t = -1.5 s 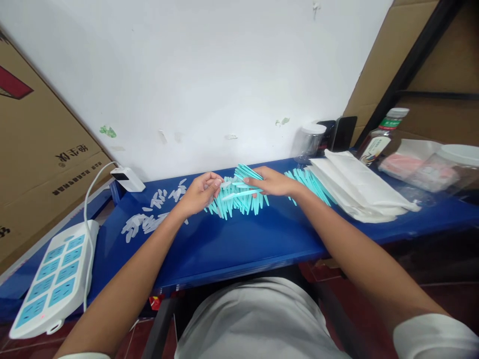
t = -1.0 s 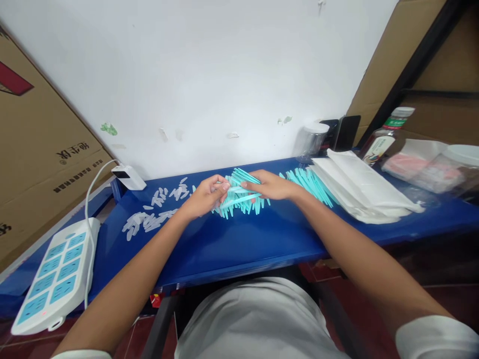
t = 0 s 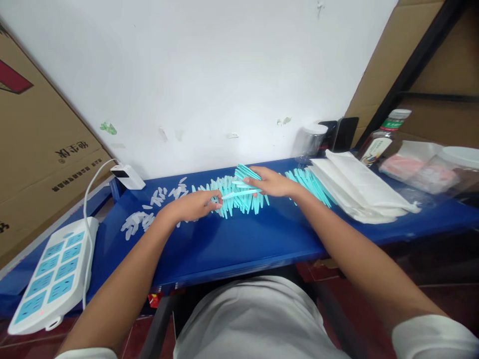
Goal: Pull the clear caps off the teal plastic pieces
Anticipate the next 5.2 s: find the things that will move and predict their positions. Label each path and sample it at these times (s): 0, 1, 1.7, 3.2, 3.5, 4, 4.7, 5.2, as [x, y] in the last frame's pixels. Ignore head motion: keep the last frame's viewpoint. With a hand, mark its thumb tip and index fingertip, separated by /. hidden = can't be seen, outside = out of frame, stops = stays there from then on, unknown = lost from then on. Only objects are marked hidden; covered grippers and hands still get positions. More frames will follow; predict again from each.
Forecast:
bunch of teal plastic pieces: [247, 177] [246, 178] [243, 184] [240, 185] [242, 183] [239, 186] stops
handful of clear caps: [215, 201] [215, 194] [207, 200] [215, 186] [214, 185] [215, 187] stops
left hand: [222, 205]/[220, 206] [225, 197]/[220, 200] [223, 176]/[217, 183] [229, 180]/[222, 188] [226, 178]/[221, 186] [230, 183]/[222, 188] [230, 184]/[224, 194] [230, 184]/[224, 193]
right hand: [242, 179]/[243, 180] [241, 182]/[245, 186] [240, 191]/[245, 194] [235, 190]/[240, 194] [237, 186]/[241, 192] [238, 189]/[248, 197] [237, 192]/[244, 197] [237, 193]/[241, 195]

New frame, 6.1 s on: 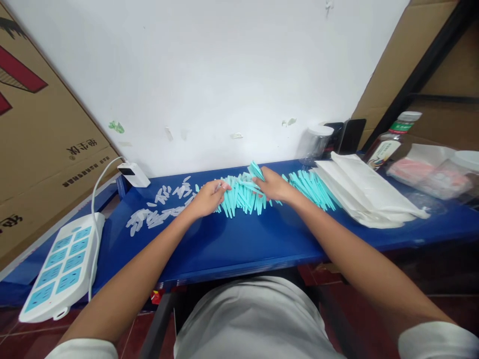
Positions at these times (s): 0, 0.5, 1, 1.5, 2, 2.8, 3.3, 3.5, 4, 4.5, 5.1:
bunch of teal plastic pieces: [257, 174] [259, 169] [246, 183] [244, 184] [245, 185] [241, 185] [243, 180] [250, 178] [249, 181] [247, 177] [251, 175]
handful of clear caps: [218, 187] [223, 199] [224, 189] [224, 190] [219, 198] [218, 195] [214, 190] [208, 179] [211, 181] [213, 194] [213, 200]
left hand: [230, 184]/[230, 192] [238, 189]/[240, 196] [239, 184]/[232, 194] [239, 183]/[232, 193] [232, 178]/[225, 189] [232, 178]/[225, 188] [224, 171]/[224, 180] [217, 169]/[220, 175] [222, 171]/[224, 177] [225, 172]/[226, 184] [227, 181]/[233, 186]
right hand: [249, 180]/[257, 179] [252, 172]/[252, 175] [237, 186]/[234, 190] [231, 190]/[231, 196] [237, 181]/[238, 187] [232, 192]/[242, 200] [236, 185]/[239, 195] [245, 185]/[253, 193] [246, 187]/[257, 195] [240, 181]/[252, 190] [242, 175]/[250, 190]

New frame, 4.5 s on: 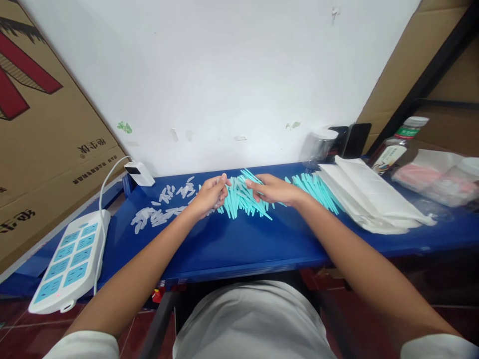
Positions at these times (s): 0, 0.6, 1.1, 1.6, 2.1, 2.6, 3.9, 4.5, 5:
handful of clear caps: [217, 194] [217, 201] [215, 200] [217, 199] [218, 198] [221, 198] [222, 184] [220, 197] [213, 198]
left hand: [230, 173]/[230, 185] [232, 182]/[237, 187] [227, 182]/[233, 185] [232, 180]/[228, 181] [229, 181]/[231, 178] [233, 179]/[229, 184] [231, 175]/[225, 189] [224, 171]/[225, 184] [219, 185]/[224, 182]

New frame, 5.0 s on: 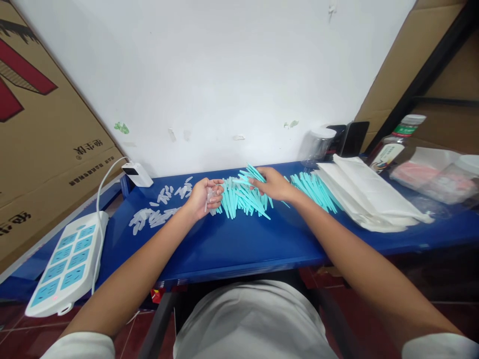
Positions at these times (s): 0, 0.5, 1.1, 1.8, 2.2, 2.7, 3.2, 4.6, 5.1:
bunch of teal plastic pieces: [254, 177] [245, 188] [243, 193] [240, 195] [240, 192] [241, 187] [245, 182] [253, 174] [253, 175]
handful of clear caps: [210, 197] [210, 198] [218, 188] [214, 184] [209, 182] [211, 185] [215, 185] hidden hidden
left hand: [216, 184]/[221, 181] [218, 174]/[220, 183] [225, 173]/[227, 184] [224, 177]/[222, 181] [217, 173]/[218, 176] [221, 172]/[222, 183] [228, 174]/[221, 191] [227, 225]/[226, 218] [233, 225]/[225, 221]
right hand: [249, 179]/[251, 182] [240, 197]/[245, 198] [238, 203]/[247, 203] [236, 204]/[249, 201] [234, 202]/[243, 203] [235, 192]/[241, 195] [238, 188]/[246, 191] [244, 180]/[251, 184] [243, 181]/[251, 184]

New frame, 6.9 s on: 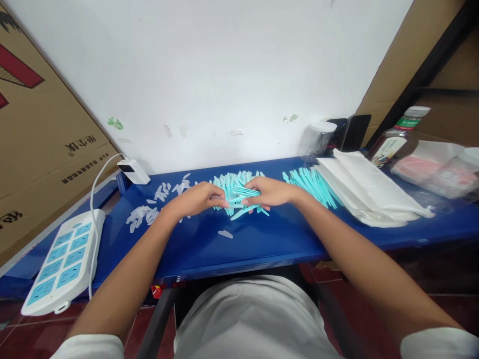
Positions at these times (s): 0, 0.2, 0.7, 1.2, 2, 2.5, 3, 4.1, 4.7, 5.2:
bunch of teal plastic pieces: [246, 193] [247, 193] [247, 194] [246, 196] [246, 182] [247, 181] [246, 182] [247, 185] stops
left hand: [230, 205]/[219, 210] [229, 205]/[219, 209] [230, 206]/[221, 211] [234, 209]/[223, 213] [228, 183]/[226, 191] [229, 181]/[225, 188] [231, 184]/[225, 192] [227, 180]/[221, 184] [229, 178]/[225, 185] [230, 177]/[223, 185]
right hand: [245, 205]/[253, 206] [246, 207]/[253, 205] [247, 207]/[253, 207] [244, 209]/[254, 208] [242, 192]/[247, 192] [242, 192]/[248, 192] [241, 194]/[248, 195] [243, 196]/[251, 197] [241, 191]/[241, 185] [241, 195]/[249, 192]

